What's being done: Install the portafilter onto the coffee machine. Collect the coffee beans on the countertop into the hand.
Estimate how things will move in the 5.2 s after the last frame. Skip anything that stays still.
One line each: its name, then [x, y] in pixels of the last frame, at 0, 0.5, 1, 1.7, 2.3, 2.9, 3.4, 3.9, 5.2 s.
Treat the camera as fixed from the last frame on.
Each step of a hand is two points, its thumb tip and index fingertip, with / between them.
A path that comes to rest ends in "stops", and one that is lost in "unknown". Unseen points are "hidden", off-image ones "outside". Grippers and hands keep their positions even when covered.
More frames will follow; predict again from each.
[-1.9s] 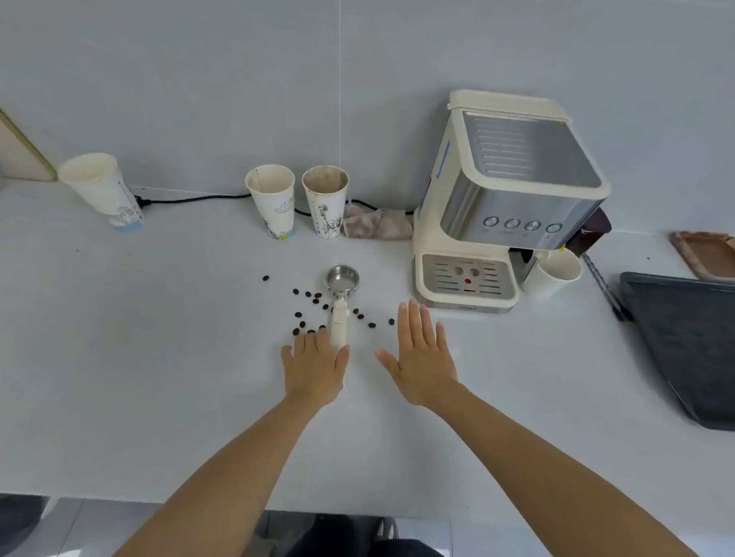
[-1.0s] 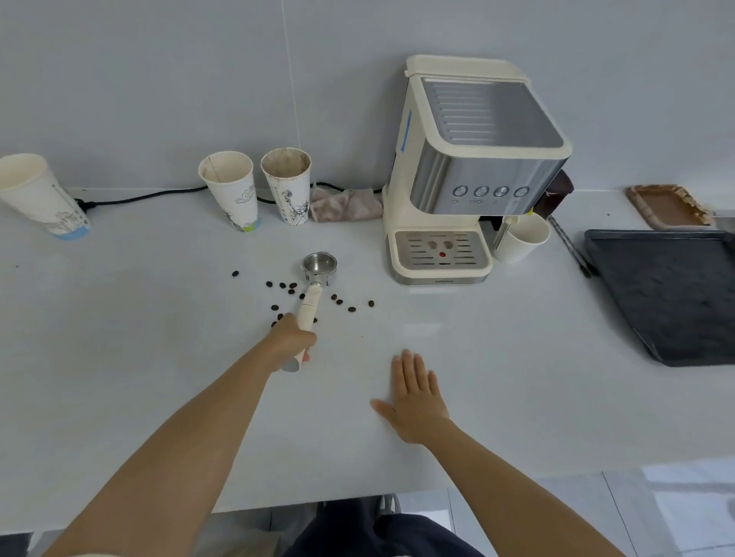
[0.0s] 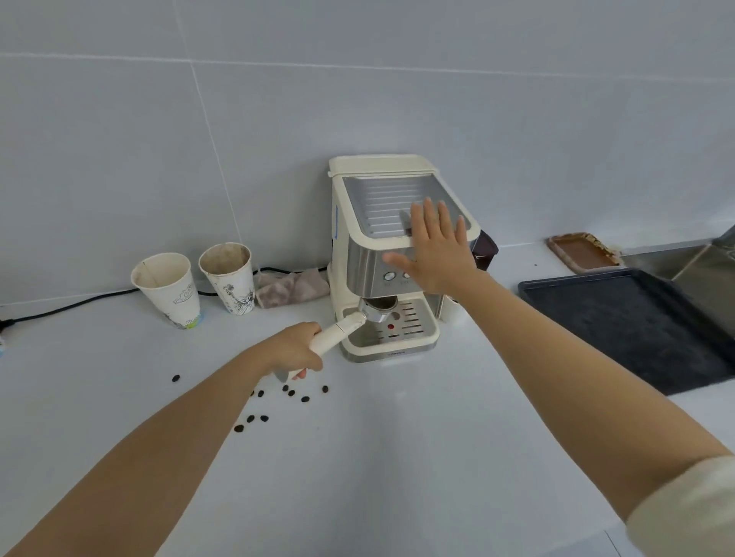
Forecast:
portafilter with cream handle: [342, 328] [349, 308] [343, 302] [358, 310] [389, 312] [404, 315] [402, 311] [406, 318] [406, 318]
left hand: [320, 366]/[322, 347] [332, 336]/[341, 315] [335, 325]/[343, 305] [349, 332]/[353, 317] [394, 347]/[386, 332] [415, 345]/[405, 333] [418, 336]/[399, 332] [280, 314]/[245, 277] [216, 445]/[160, 401]
right hand: [385, 250]/[415, 201] [384, 257]/[398, 208] [383, 258]/[396, 206] [383, 257]/[397, 205] [383, 257]/[397, 205] [382, 257]/[398, 204] [383, 253]/[400, 202] [295, 255]/[312, 206] [314, 419]/[338, 371]

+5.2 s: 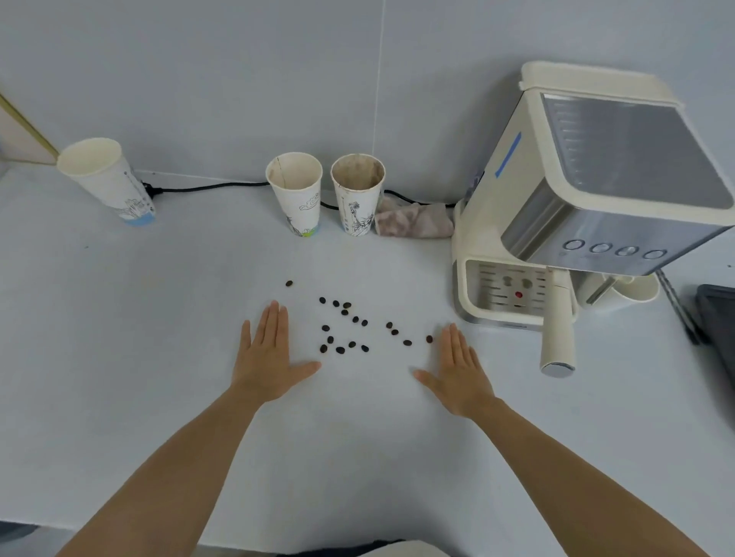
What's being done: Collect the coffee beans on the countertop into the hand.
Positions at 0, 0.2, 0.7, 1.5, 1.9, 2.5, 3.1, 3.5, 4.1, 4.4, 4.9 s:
dark coffee beans: [351, 324] [351, 324] [348, 319] [341, 326] [342, 334] [344, 350] [339, 351] [337, 355] [343, 342] stops
left hand: [318, 358]/[276, 303] [317, 353]/[274, 297] [307, 323]/[283, 268] [334, 356]/[340, 294] [343, 353]/[336, 301] [349, 376]/[337, 326] [282, 353]/[303, 357] [277, 363]/[310, 368] [292, 364]/[326, 369] [295, 363]/[331, 368] [306, 370]/[342, 377]
right hand: [414, 367]/[447, 326] [414, 360]/[445, 324] [384, 348]/[402, 305] [340, 347]/[348, 300] [335, 354]/[345, 308] [343, 376]/[350, 327] [324, 361]/[328, 330] [329, 348]/[343, 335] [349, 330]/[350, 342] [343, 347]/[358, 351] [337, 325]/[358, 356]

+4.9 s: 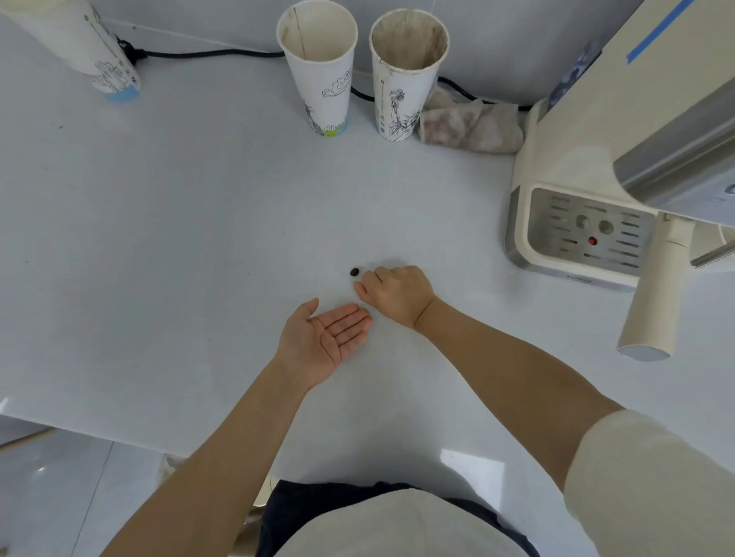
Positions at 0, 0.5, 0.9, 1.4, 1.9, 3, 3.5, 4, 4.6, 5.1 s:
dark coffee beans: [367, 279] [354, 307] [341, 331] [324, 366] [316, 355] [307, 335] [304, 332] [309, 328] [319, 328] [349, 326]
left hand: [321, 303]/[361, 315] [343, 294]/[378, 299] [346, 308]/[362, 305] [332, 326]/[341, 323] [313, 325]/[345, 321] [304, 306]/[332, 301] [302, 304]/[329, 297] [308, 301]/[336, 296] [319, 302]/[347, 298] [353, 299]/[370, 298]
right hand: [361, 258]/[382, 294] [344, 277]/[366, 294] [320, 303]/[338, 328] [319, 325]/[333, 339] [408, 314]/[434, 271] [353, 286]/[359, 279] [362, 289]/[377, 290] [362, 283]/[379, 288] [371, 285]/[384, 290] [362, 292]/[377, 305]

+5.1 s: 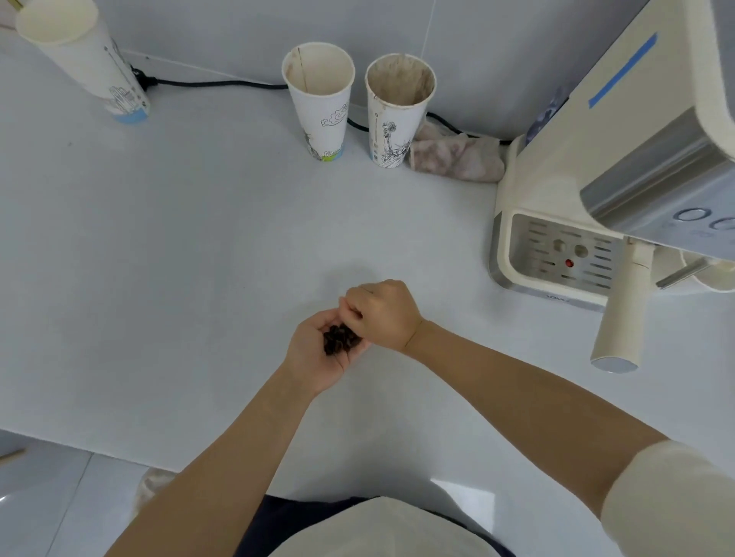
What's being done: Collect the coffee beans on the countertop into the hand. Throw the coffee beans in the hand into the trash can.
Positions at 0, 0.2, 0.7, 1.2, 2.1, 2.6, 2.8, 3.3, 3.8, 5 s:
dark coffee beans: [340, 339] [342, 349] [337, 369] [334, 376] [335, 362] [301, 369] [268, 383] [155, 507] outside [244, 522]
left hand: [345, 314]/[361, 312] [350, 322]/[359, 315] [351, 343]/[361, 339] [341, 343]/[369, 353] [339, 332]/[368, 342] [307, 331]/[323, 340] [262, 347]/[295, 342] [124, 483]/[143, 451] outside [222, 528]/[238, 504]
right hand: [353, 307]/[367, 318] [339, 316]/[359, 329] [329, 332]/[349, 347] [389, 313]/[392, 286] [372, 326]/[374, 315] [316, 356]/[310, 343] [280, 354]/[275, 328] [172, 447]/[145, 440] outside [233, 515]/[230, 535]

